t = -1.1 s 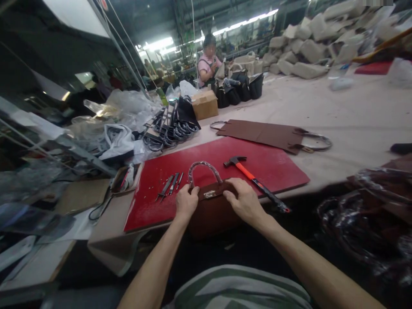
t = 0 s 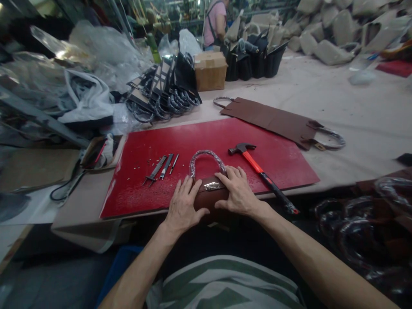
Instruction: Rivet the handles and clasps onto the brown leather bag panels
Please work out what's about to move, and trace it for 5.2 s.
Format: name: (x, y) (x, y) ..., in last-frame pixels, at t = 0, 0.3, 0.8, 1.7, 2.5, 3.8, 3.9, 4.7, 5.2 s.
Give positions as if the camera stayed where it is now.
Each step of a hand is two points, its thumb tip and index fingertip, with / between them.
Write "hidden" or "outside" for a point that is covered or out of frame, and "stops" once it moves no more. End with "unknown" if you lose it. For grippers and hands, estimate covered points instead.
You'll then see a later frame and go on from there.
silver two-pronged punch: (156, 169) (156, 169) (156, 169) (156, 169) (156, 169) (160, 201) (162, 203) (168, 201) (164, 206)
left hand: (205, 209)/(200, 181) (204, 206)/(199, 179) (196, 207)/(187, 182) (192, 205)/(187, 184) (180, 193)/(180, 181) (174, 199)/(170, 195) (175, 200)/(171, 196) (180, 199)/(177, 195) (178, 202)/(174, 198)
right hand: (216, 205)/(216, 174) (216, 203)/(216, 177) (213, 202)/(211, 175) (198, 204)/(197, 182) stops

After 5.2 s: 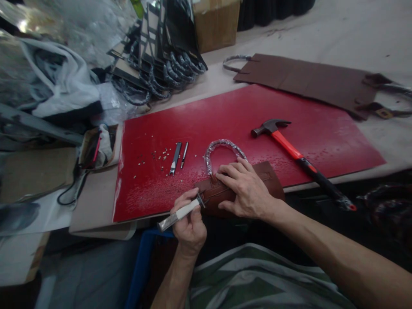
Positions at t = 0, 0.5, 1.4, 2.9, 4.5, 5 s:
brown leather bag panel with wrapped handles and clasp: (236, 191) (237, 190) (240, 196) (235, 187) (245, 200) (245, 200)
silver two-pronged punch: (181, 214) (186, 201) (197, 195) (200, 182) (205, 181) (205, 185)
left hand: (197, 206)/(192, 203) (200, 200)/(200, 194) (205, 197)/(208, 194) (206, 192)/(210, 185) stops
right hand: (221, 204)/(214, 177) (220, 204)/(214, 177) (261, 168)/(261, 154) (204, 158)/(207, 160) unknown

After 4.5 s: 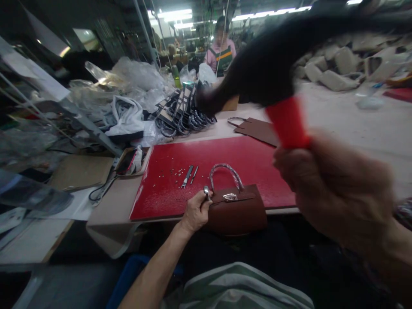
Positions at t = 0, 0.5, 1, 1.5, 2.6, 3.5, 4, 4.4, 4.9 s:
claw hammer with orange and black handle: hidden (273, 189) (288, 196) (288, 196) (288, 196) (288, 196) (288, 196) (288, 196) (285, 198)
silver two-pronged punch: (208, 194) (208, 197) (206, 197) (195, 194) (246, 195) (246, 189) (249, 193) (256, 194) (257, 191)
left hand: (209, 201)/(212, 196) (208, 201)/(212, 195) (208, 202)/(210, 199) (205, 199)/(206, 198) (247, 201)/(252, 195) (248, 196)/(250, 193) (250, 198)/(253, 195) (253, 199)/(257, 197) (253, 199)/(256, 196)

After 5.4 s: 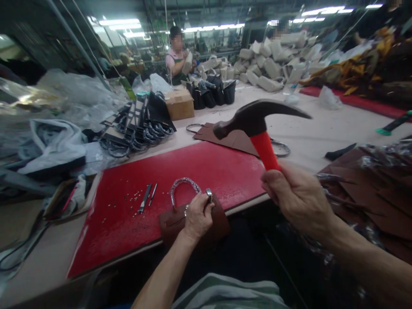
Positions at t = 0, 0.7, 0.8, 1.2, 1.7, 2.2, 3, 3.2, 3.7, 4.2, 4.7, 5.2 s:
claw hammer with orange and black handle: (276, 176) (253, 203) (251, 194) (234, 185) (238, 186) stops
silver two-pronged punch: (210, 197) (212, 197) (211, 195) (210, 196) (149, 192) (130, 205) (133, 203) stops
flat black chisel punch: (145, 197) (145, 197) (145, 197) (145, 197) (145, 197) (145, 197) (145, 197) (145, 197) (145, 197) (145, 197) (146, 194) (141, 205)
left hand: (210, 204)/(213, 202) (210, 203)/(214, 201) (210, 203)/(214, 202) (211, 204)/(213, 200) (158, 194)/(160, 193) (132, 211)/(128, 209) (169, 215)/(167, 222) (169, 213)/(169, 217) (170, 215)/(172, 211) (146, 203)/(145, 200) (142, 203)/(141, 203) (150, 207)/(146, 206)
right hand: (259, 178)/(263, 191) (246, 202)/(255, 214) (245, 192)/(254, 207) (227, 189)/(223, 180) (210, 203)/(202, 196) (210, 203)/(205, 201) (211, 198)/(212, 198) (208, 199)/(205, 195) (200, 204)/(195, 195) (192, 211)/(191, 199) (191, 224)/(190, 200) (192, 227)/(190, 201)

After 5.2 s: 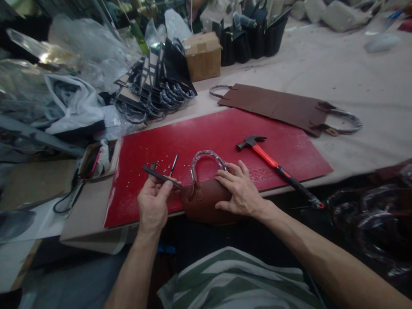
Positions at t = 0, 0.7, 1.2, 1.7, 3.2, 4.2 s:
flat black chisel punch: (162, 178) (197, 199) (199, 196) (201, 193) (194, 200) (197, 201)
left hand: (172, 181)/(167, 179) (203, 199)/(203, 192) (204, 196)/(206, 191) (206, 193)/(208, 189) (202, 198)/(201, 193) (205, 199)/(205, 193)

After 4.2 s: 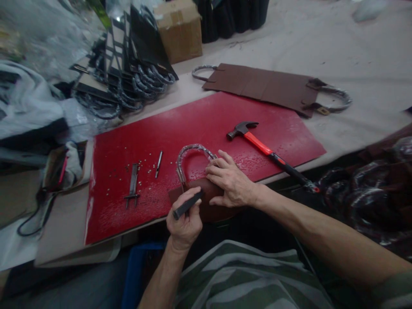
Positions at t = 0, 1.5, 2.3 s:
flat black chisel punch: (188, 204) (162, 181) (178, 169)
left hand: (197, 199)/(197, 193) (174, 181)/(166, 179) (182, 173)/(181, 178)

